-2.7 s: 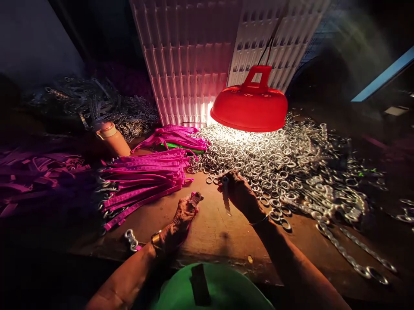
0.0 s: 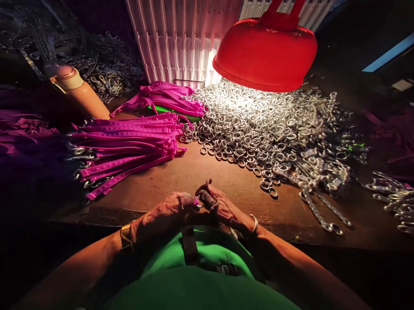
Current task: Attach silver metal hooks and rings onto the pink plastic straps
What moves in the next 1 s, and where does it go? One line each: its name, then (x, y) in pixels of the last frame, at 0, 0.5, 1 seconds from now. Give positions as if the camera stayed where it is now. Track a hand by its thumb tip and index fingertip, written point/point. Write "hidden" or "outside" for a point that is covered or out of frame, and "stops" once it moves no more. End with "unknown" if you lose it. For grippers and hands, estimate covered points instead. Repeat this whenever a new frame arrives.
pink strap with snap hook: (196, 203) (200, 234) (198, 236)
silver chain with ring: (206, 200) (206, 240) (205, 231)
right hand: (200, 199)/(202, 204) (201, 251)/(200, 237) (202, 250)/(207, 241)

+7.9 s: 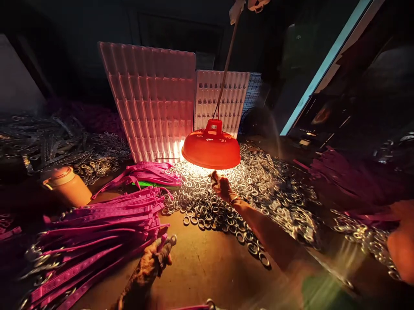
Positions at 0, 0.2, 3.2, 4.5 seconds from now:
pink strap with snap hook: hidden hidden (154, 268) outside
silver chain with ring: (214, 178) (203, 201) hidden outside
right hand: (212, 185)/(207, 181) (207, 204)/(199, 199) unknown

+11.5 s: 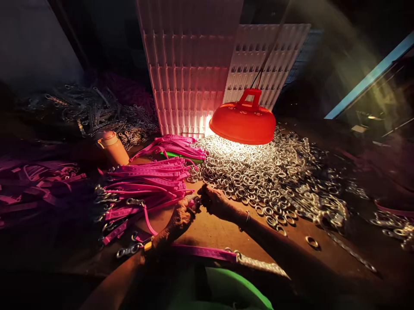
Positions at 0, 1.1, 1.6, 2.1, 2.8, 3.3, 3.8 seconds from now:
pink strap with snap hook: (154, 231) (150, 231) (152, 225) (159, 221) (157, 223) (156, 224) (157, 257)
silver chain with ring: (197, 197) (203, 213) (202, 197) (222, 213) (227, 230) (207, 223) (210, 247)
left hand: (200, 200)/(200, 200) (202, 209)/(195, 216) (200, 192)/(198, 198) (194, 188)/(196, 197) unknown
right hand: (200, 197)/(200, 196) (205, 213)/(205, 212) (212, 178)/(211, 181) (205, 187)/(207, 188) (201, 198)/(207, 203) (204, 232)/(203, 225) (209, 261)/(213, 260)

